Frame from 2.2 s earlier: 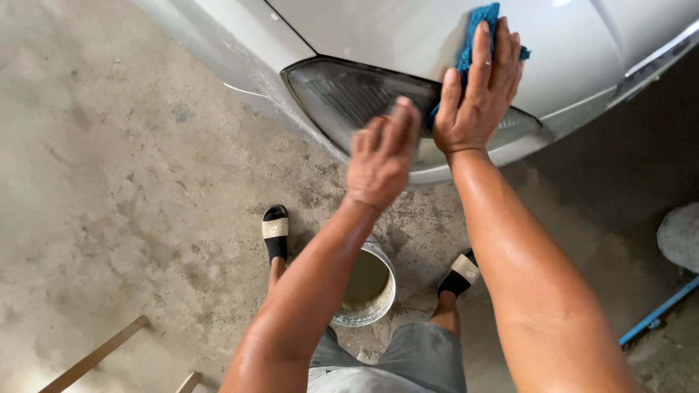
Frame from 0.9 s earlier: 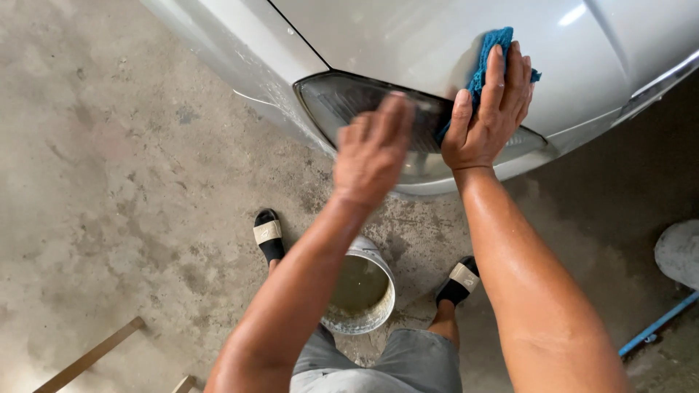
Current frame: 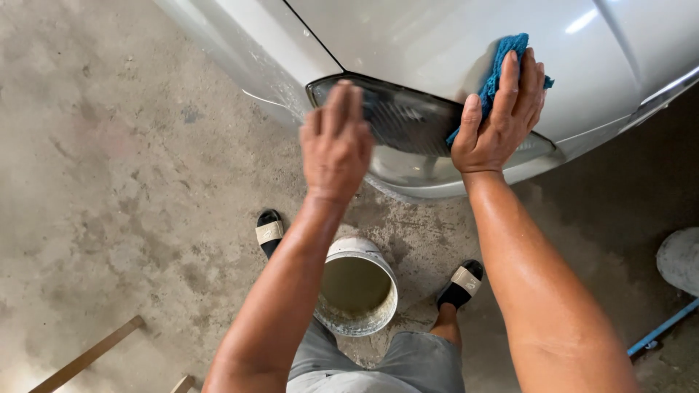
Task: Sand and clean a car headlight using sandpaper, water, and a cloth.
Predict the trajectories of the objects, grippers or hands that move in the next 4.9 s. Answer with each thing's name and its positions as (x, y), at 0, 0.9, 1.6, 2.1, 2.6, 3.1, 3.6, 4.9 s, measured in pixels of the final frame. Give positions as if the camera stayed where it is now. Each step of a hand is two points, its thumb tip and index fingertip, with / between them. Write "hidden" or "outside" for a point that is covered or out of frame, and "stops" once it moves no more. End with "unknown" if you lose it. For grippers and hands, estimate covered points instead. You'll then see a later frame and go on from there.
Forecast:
blue cloth: (497, 72) (496, 71) (497, 74) (496, 73) (497, 73) (353, 79) (543, 77) (537, 77)
dark folded sandpaper: (352, 105) hidden (337, 110) (321, 131) (307, 150) (294, 167) (383, 114) hidden
left hand: (364, 127)/(366, 90) (373, 117)/(363, 83) (348, 121)/(330, 93) (399, 149)/(410, 116) (385, 137)/(401, 105) (294, 168)/(285, 147) (385, 129)/(379, 98) (437, 154)/(453, 117)
right hand: (473, 97)/(510, 54) (470, 96)/(510, 55) (469, 98)/(511, 57) (469, 97)/(510, 56) (470, 99)/(508, 56) (337, 124)/(338, 85) (532, 77)/(576, 52) (521, 77)/(567, 56)

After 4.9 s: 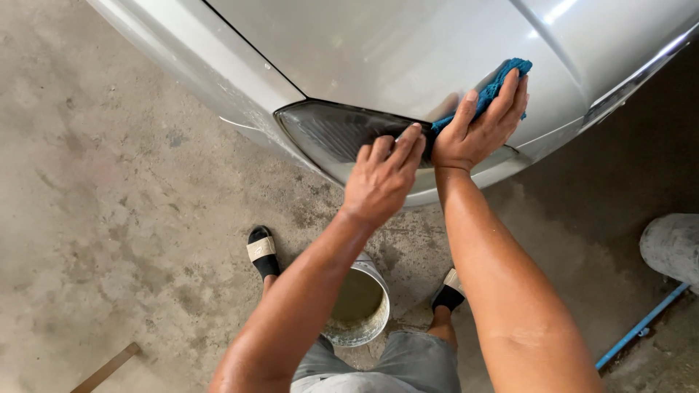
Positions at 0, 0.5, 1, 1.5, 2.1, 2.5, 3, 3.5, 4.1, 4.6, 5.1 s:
blue cloth: (489, 91) (489, 89) (488, 91) (488, 93) (490, 91) (487, 91) (488, 94) (488, 93) (297, 125) (464, 151) (498, 92)
dark folded sandpaper: hidden hidden hidden hidden (339, 125) (341, 127) (333, 128) (341, 127) (268, 187) (383, 135) (391, 140)
left hand: (405, 167)/(415, 132) (390, 165)/(410, 129) (381, 185)/(407, 153) (355, 166)/(367, 138) (338, 142)/(330, 112) (344, 150)/(341, 146) (340, 145)/(336, 115) (334, 140)/(330, 109) (269, 191)/(251, 170) (373, 152)/(375, 137) (376, 165)/(382, 134)
right hand: (474, 92)/(515, 69) (473, 90)/(516, 67) (471, 91)/(515, 69) (470, 91)/(516, 69) (472, 91)/(518, 67) (469, 90)/(517, 66) (468, 92)/(516, 70) (469, 92)/(516, 69) (302, 159)/(272, 136) (468, 154)/(490, 128) (502, 92)/(524, 66)

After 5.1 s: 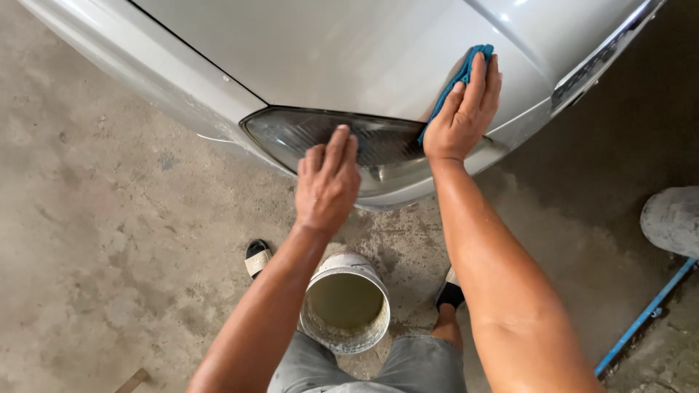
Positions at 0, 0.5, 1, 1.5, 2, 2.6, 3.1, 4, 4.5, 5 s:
blue cloth: (458, 83) (458, 78) (464, 78) (462, 79) (464, 80) (246, 107) (311, 139) (248, 28) (223, 28) (223, 28)
dark folded sandpaper: (358, 141) (366, 145) (366, 139) (370, 139) (345, 139) (217, 222) (168, 232) (272, 164) (294, 159) (296, 153)
left hand: (346, 168)/(347, 135) (353, 164)/(362, 135) (349, 159)/(353, 128) (358, 162)/(368, 130) (330, 161)/(336, 127) (212, 222)/(208, 204) (161, 231)/(166, 215) (271, 164)/(260, 155) (297, 158)/(281, 156) (294, 150)/(271, 153)
right hand: (461, 82)/(478, 55) (456, 85)/(477, 57) (460, 88)/(482, 57) (457, 88)/(479, 57) (459, 88)/(482, 57) (253, 142)/(228, 108) (317, 143)/(299, 107) (248, 35)/(209, 3) (229, 42)/(185, 14) (224, 38)/(181, 6)

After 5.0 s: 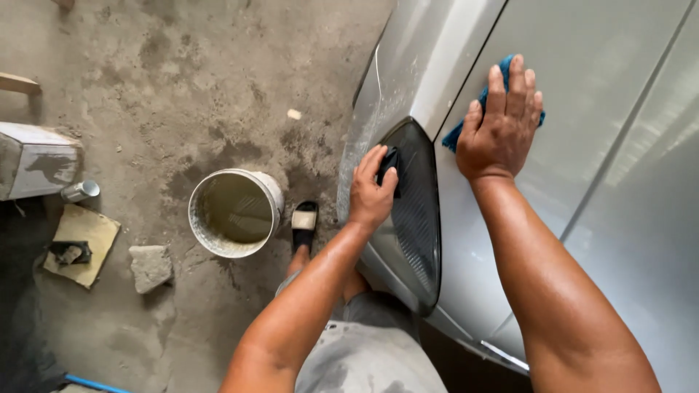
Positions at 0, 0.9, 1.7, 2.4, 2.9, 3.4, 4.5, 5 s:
blue cloth: (485, 100) (487, 100) (486, 100) (485, 100) (475, 105) stops
dark folded sandpaper: (389, 167) (391, 168) (388, 159) (400, 142) (388, 153) (386, 155) (383, 156) (400, 142)
left hand: (392, 166)/(383, 144) (418, 191)/(386, 147) (393, 177)/(389, 136) (397, 156)/(398, 121) (390, 163)/(392, 128) (386, 167)/(386, 134) (385, 169)/(383, 136) (397, 157)/(397, 122)
right hand: (477, 102)/(498, 64) (478, 106)/(497, 71) (476, 106)/(497, 70) (475, 107)/(496, 70) (470, 107)/(492, 70) (462, 113)/(473, 77) stops

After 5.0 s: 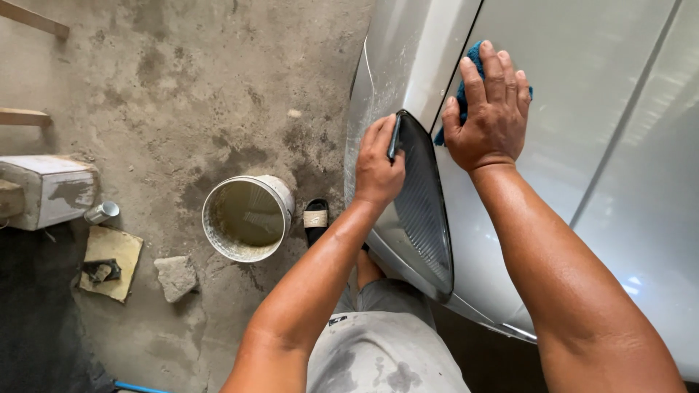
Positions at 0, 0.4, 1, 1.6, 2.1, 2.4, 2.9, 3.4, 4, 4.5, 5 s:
blue cloth: (463, 93) (462, 94) (460, 94) (462, 93) (462, 92) (461, 96) (462, 92) (460, 89) (418, 114) (438, 126) (461, 140)
dark folded sandpaper: (394, 136) (388, 141) (372, 163) (387, 145) (401, 133) (386, 174) (402, 161) (403, 139) (341, 201) (321, 207) (387, 186)
left hand: (394, 152)/(388, 116) (388, 153)/(381, 119) (376, 173)/(372, 139) (388, 159)/(380, 123) (400, 150)/(394, 111) (393, 176)/(383, 147) (400, 180)/(399, 138) (405, 162)/(402, 118) (342, 211)/(340, 185) (322, 217)/(318, 192) (394, 191)/(380, 164)
right hand: (454, 101)/(464, 61) (452, 102)/(462, 62) (452, 104)/(462, 62) (452, 103)/(462, 62) (453, 101)/(465, 62) (453, 103)/(462, 62) (452, 101)/(461, 61) (453, 100)/(461, 59) (368, 148)/(371, 110) (400, 192)/(376, 173) (438, 163)/(447, 135)

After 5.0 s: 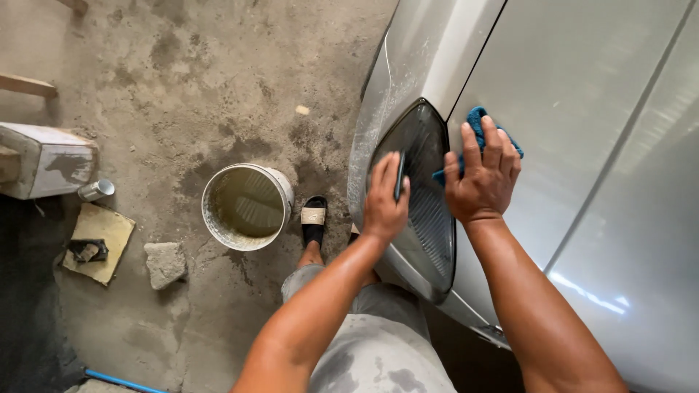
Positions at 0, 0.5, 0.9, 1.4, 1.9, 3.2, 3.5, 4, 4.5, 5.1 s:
dark folded sandpaper: (400, 175) (393, 168) (393, 145) (392, 168) (390, 174) (411, 130) (407, 154) (416, 144) (418, 137) (416, 133)
left hand: (406, 180)/(395, 152) (397, 175)/(391, 148) (398, 149)/(389, 127) (401, 171)/(391, 146) (401, 178)/(390, 152) (419, 133)/(405, 110) (418, 161)/(403, 134) (427, 150)/(413, 122) (427, 146)/(415, 116) (422, 139)/(412, 110)
right hand: (452, 154)/(464, 127) (438, 160)/(458, 124) stops

